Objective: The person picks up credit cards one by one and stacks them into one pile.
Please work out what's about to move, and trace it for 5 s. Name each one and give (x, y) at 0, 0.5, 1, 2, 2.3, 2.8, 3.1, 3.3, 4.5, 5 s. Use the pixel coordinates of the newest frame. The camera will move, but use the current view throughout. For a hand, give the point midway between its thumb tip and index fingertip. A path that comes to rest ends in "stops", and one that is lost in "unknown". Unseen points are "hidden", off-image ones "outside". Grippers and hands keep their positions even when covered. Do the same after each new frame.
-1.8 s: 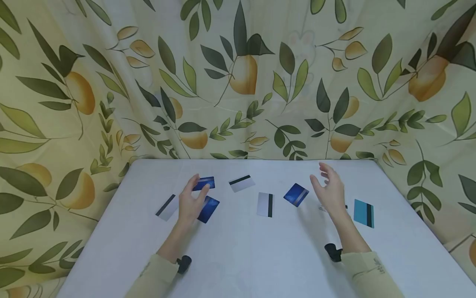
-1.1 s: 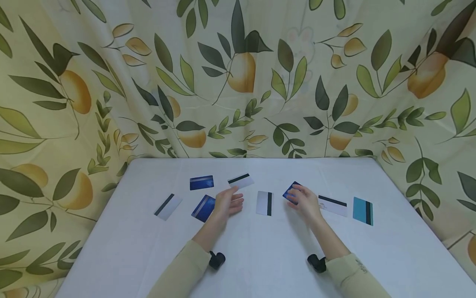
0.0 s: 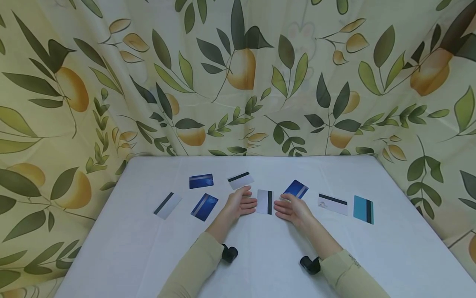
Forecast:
white card with black stripe: (265, 202) (265, 202) (265, 202) (266, 203) (267, 203) (265, 205) (266, 207) (264, 213) (259, 202) (257, 202)
left hand: (260, 190) (260, 191) (260, 191) (263, 193) (265, 196) (267, 200) (266, 201) (263, 201) (255, 202) (253, 203)
right hand: (291, 195) (290, 196) (290, 196) (284, 198) (284, 199) (282, 201) (281, 201) (278, 205) (285, 200) (280, 204)

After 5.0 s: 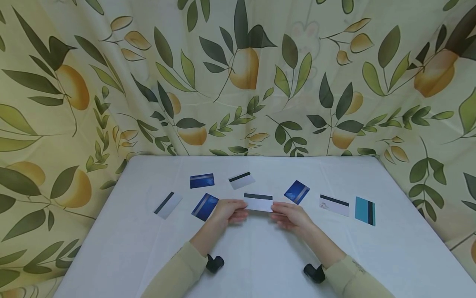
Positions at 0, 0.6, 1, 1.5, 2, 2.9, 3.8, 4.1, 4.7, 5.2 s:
white card with black stripe: (258, 202) (254, 207) (252, 210) stops
left hand: (254, 203) (251, 210) (249, 210) (248, 208) (249, 209) (249, 209) (248, 208) (241, 201) (234, 181) (234, 179)
right hand: (282, 205) (277, 208) (275, 209) (274, 210) (273, 211) (272, 211) (273, 211) (275, 203) (274, 176) (272, 166)

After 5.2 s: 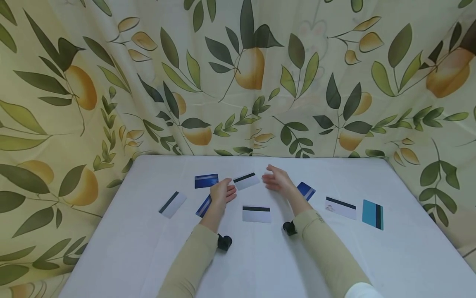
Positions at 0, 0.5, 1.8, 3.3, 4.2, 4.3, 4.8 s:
white card with black stripe: (246, 180) (246, 180) (250, 185) (257, 199) (257, 213) stops
left hand: (238, 180) (241, 181) (244, 183) (253, 200) (254, 214) stops
right hand: (277, 167) (273, 169) (271, 181) (280, 200) (279, 214) stops

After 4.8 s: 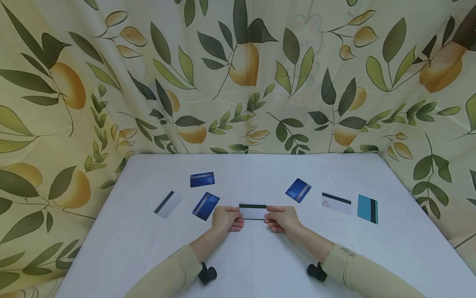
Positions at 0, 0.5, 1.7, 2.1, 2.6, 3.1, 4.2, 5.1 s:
left hand: (250, 212) (250, 211) (249, 212) (230, 201) (200, 204) (195, 210) (198, 214) (196, 211)
right hand: (274, 211) (273, 212) (274, 211) (268, 196) (244, 183) (233, 182) (228, 185) (228, 187)

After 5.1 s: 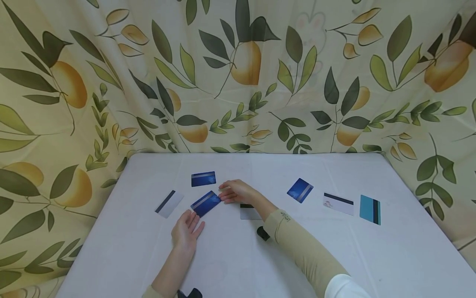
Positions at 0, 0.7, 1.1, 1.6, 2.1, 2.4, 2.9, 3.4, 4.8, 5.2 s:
blue card with silver stripe: (205, 204) (207, 202) (208, 201) (207, 197) (211, 195) (214, 194) (224, 194) (237, 195) (254, 207) (255, 209)
left hand: (198, 210) (201, 207) (203, 206) (203, 205) (207, 203) (211, 202) (221, 202) (233, 199) (251, 208) (251, 211)
right hand: (229, 186) (229, 189) (228, 190) (229, 190) (233, 190) (237, 191) (246, 192) (259, 194) (276, 209) (276, 210)

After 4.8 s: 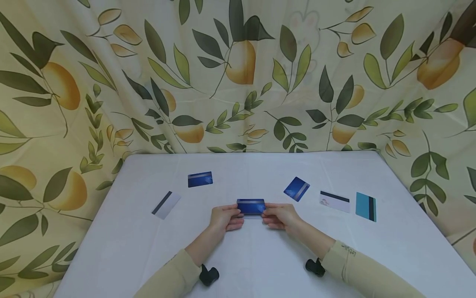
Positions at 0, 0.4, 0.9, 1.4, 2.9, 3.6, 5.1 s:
left hand: (248, 208) (248, 210) (248, 211) (249, 212) (247, 213) (247, 213) (175, 186)
right hand: (273, 208) (273, 209) (272, 210) (272, 210) (271, 211) (272, 210) (233, 192)

